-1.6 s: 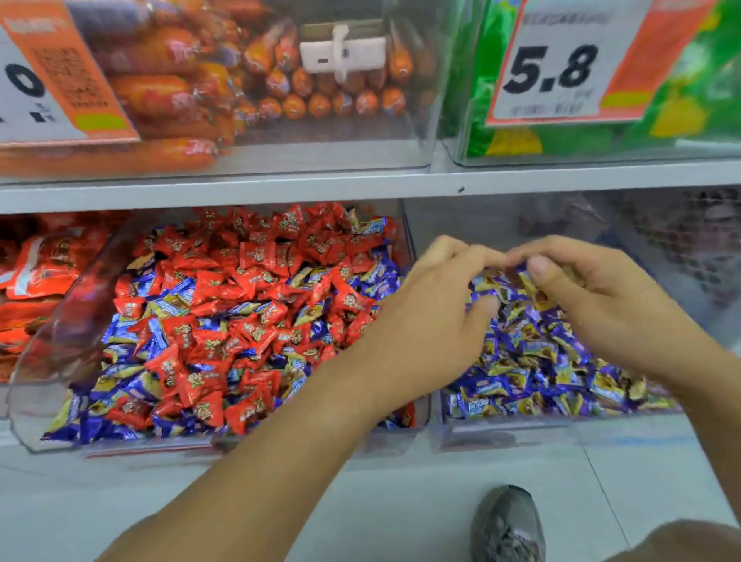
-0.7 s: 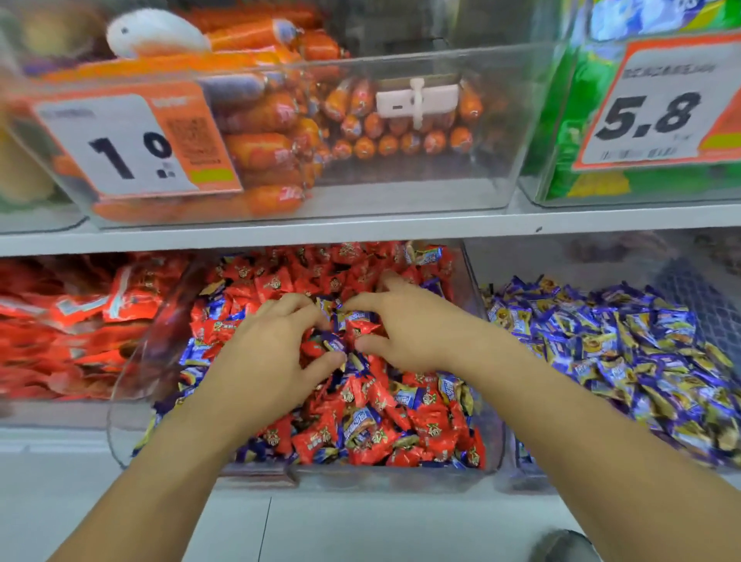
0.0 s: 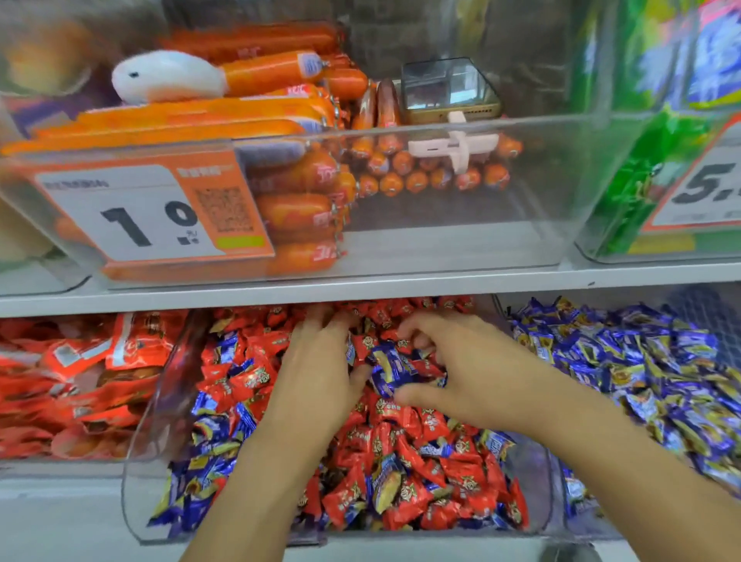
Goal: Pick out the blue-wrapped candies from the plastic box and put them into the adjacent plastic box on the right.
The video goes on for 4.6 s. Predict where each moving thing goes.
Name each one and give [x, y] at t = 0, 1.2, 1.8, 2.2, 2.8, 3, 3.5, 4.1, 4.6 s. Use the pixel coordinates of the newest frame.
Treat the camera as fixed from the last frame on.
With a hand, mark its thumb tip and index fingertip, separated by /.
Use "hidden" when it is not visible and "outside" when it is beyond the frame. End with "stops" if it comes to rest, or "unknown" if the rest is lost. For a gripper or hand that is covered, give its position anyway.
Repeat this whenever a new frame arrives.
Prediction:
bunch of blue-wrapped candies: hidden [351, 359] [353, 342] [350, 344] [347, 348] [336, 350] [451, 417] [507, 392] [667, 403]
left hand: [371, 368]/[361, 321] [369, 358]/[367, 347] [368, 342]/[381, 342] [378, 364]/[378, 337] [369, 343]/[365, 351] [363, 347]/[365, 349] [495, 423]/[476, 409] [561, 379]/[541, 396] [691, 433]/[681, 379]
right hand: [390, 391]/[392, 340] [409, 370]/[406, 354] [412, 353]/[408, 318] [455, 367]/[410, 346] [382, 423]/[372, 383] [385, 389]/[389, 385] [500, 345]/[528, 381] [567, 390]/[542, 386] [700, 374]/[675, 347]

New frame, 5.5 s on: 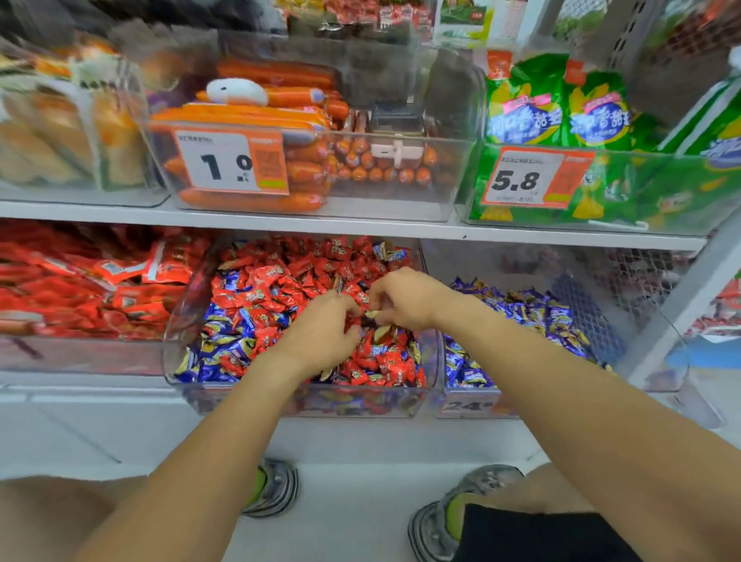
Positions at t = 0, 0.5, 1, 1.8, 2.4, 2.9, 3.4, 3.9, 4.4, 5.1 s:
blue and gold wrapped candy: hidden hidden [362, 313] [320, 302] [321, 292] [438, 274] hidden hidden hidden hidden
blue and gold wrapped candy: hidden hidden [393, 310] [351, 299] [364, 298] [486, 288] hidden hidden hidden hidden
left hand: [360, 321]/[361, 307] [388, 331]/[380, 324] [377, 317]/[356, 325] [346, 304]/[327, 295] [329, 295]/[333, 286] [447, 279]/[451, 273] [389, 346]/[390, 326] [332, 326]/[332, 321] [364, 305]/[345, 315] [339, 348]/[349, 330]
right hand: [377, 319]/[378, 310] [388, 278]/[396, 280] [389, 345]/[395, 294] [336, 321]/[330, 299] [354, 305]/[350, 295] [483, 260]/[473, 273] [481, 283]/[473, 279] [398, 352]/[380, 323] [382, 315]/[372, 309] [369, 328]/[350, 315]

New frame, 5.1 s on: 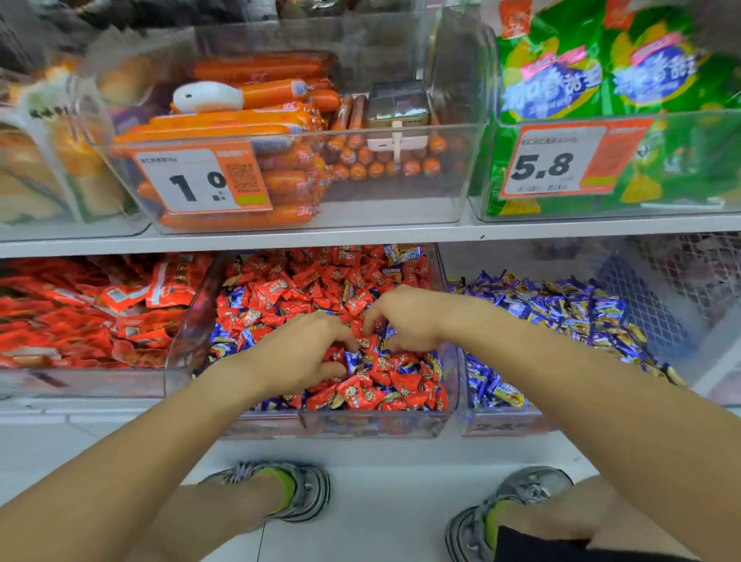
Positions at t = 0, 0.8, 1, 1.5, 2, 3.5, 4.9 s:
bunch of blue-wrapped candies: hidden [360, 333] [371, 318] [359, 316] [348, 313] [509, 294] hidden
left hand: [350, 367]/[360, 345] [376, 333]/[362, 332] [371, 318]/[383, 317] [389, 336]/[381, 325] [350, 294]/[341, 311] [520, 305]/[520, 275] [266, 405]/[275, 372]
right hand: [383, 342]/[361, 327] [400, 307]/[383, 262] [409, 308]/[382, 263] [420, 305]/[398, 297] [392, 324]/[387, 306] [548, 294]/[542, 284] [360, 335]/[339, 283]

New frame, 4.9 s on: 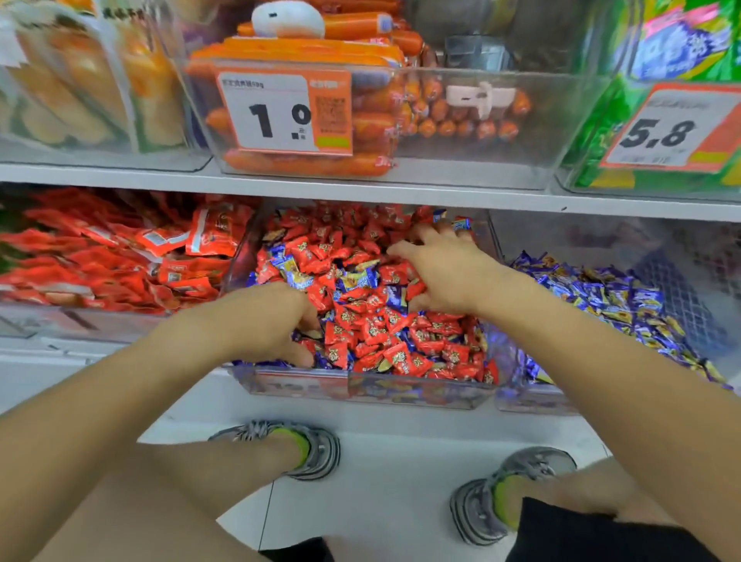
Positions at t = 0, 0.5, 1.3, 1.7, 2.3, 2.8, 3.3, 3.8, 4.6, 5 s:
bunch of blue-wrapped candies: hidden hidden hidden hidden [353, 293] [391, 291] [364, 296] [363, 300] [378, 291] [386, 287]
bunch of blue-wrapped candies: hidden hidden hidden [442, 276] [449, 267] [464, 266] [480, 264] [455, 277] [419, 286] [451, 274]
right hand: [407, 302]/[387, 247] [333, 369]/[289, 333] [403, 331]/[393, 326] [434, 299]/[421, 269] [441, 275]/[425, 243] [431, 335]/[431, 301] [483, 273]/[473, 247] [461, 284]/[465, 270] [415, 297]/[403, 274] [429, 280]/[439, 273]

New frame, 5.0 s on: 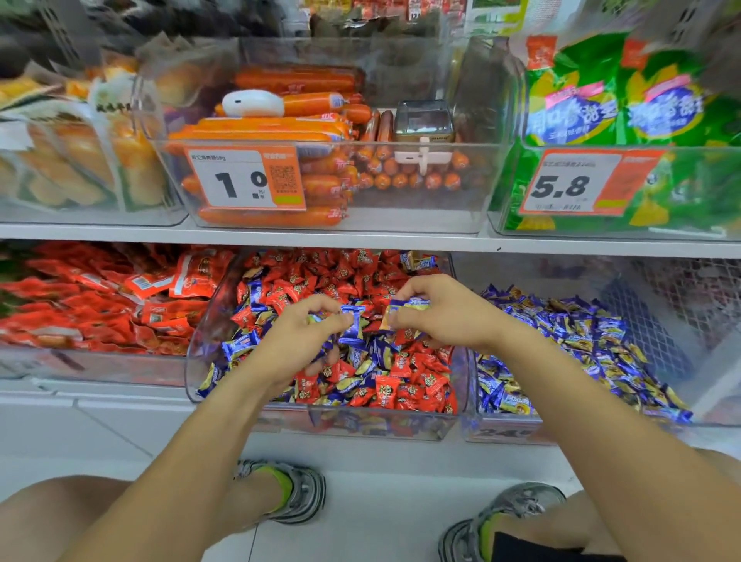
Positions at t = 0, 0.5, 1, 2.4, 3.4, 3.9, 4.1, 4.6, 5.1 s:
bunch of blue-wrapped candies: [346, 323] [496, 308] hidden hidden hidden hidden hidden hidden hidden
bunch of blue-wrapped candies: [405, 309] [569, 306] [588, 319] hidden hidden hidden hidden hidden hidden
bunch of blue-wrapped candies: hidden hidden hidden hidden [322, 330] [299, 317] [325, 317] [335, 319] [356, 326]
bunch of blue-wrapped candies: hidden hidden hidden [398, 319] [403, 318] [408, 306] [405, 299] [401, 300] [412, 315]
left hand: [352, 315]/[345, 318] [529, 298]/[504, 306] [436, 333]/[439, 317] [339, 383]/[329, 375] [346, 344]/[334, 333] [323, 319]/[313, 317] [330, 315]/[339, 306] [355, 324]/[327, 326] [398, 330]/[392, 340]
right hand: [384, 316]/[394, 309] [536, 290]/[534, 305] [561, 319]/[556, 311] [409, 352]/[398, 348] [400, 320]/[403, 300] [399, 310]/[400, 307] [389, 305]/[390, 303] [393, 300]/[388, 296] [391, 304]/[388, 313]

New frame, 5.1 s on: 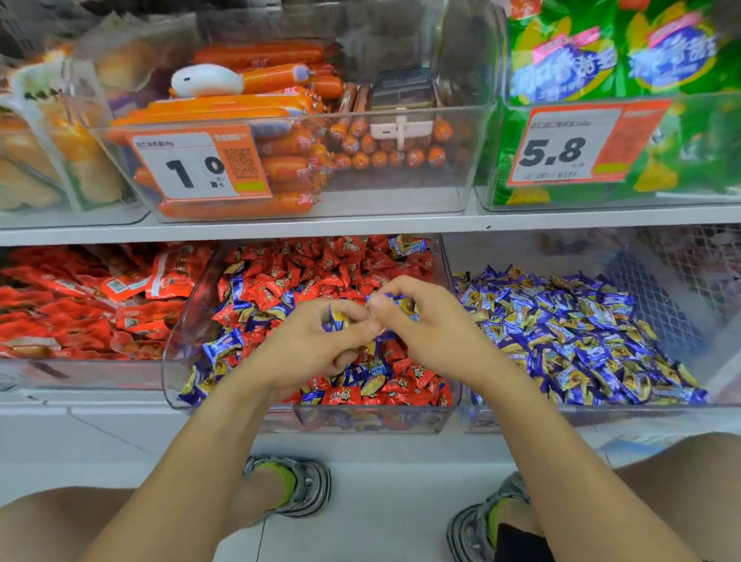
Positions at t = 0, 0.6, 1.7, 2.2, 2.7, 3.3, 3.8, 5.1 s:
bunch of blue-wrapped candies: hidden hidden hidden hidden [379, 320] [376, 318] [374, 316] [357, 335]
bunch of blue-wrapped candies: hidden hidden hidden hidden hidden [272, 327] [301, 338] [294, 333]
left hand: [381, 323]/[377, 333] [536, 305]/[522, 262] [276, 324]/[288, 326] [292, 328]/[284, 320] [316, 337]/[306, 337] [292, 328]/[293, 326] [317, 340]/[310, 335] [309, 333]/[297, 339]
right hand: [373, 294]/[371, 304] [539, 306]/[531, 278] [327, 313]/[323, 311] [316, 341]/[299, 322] [363, 349]/[347, 315] [347, 344]/[360, 339] [342, 348]/[358, 323] [355, 354]/[356, 325]

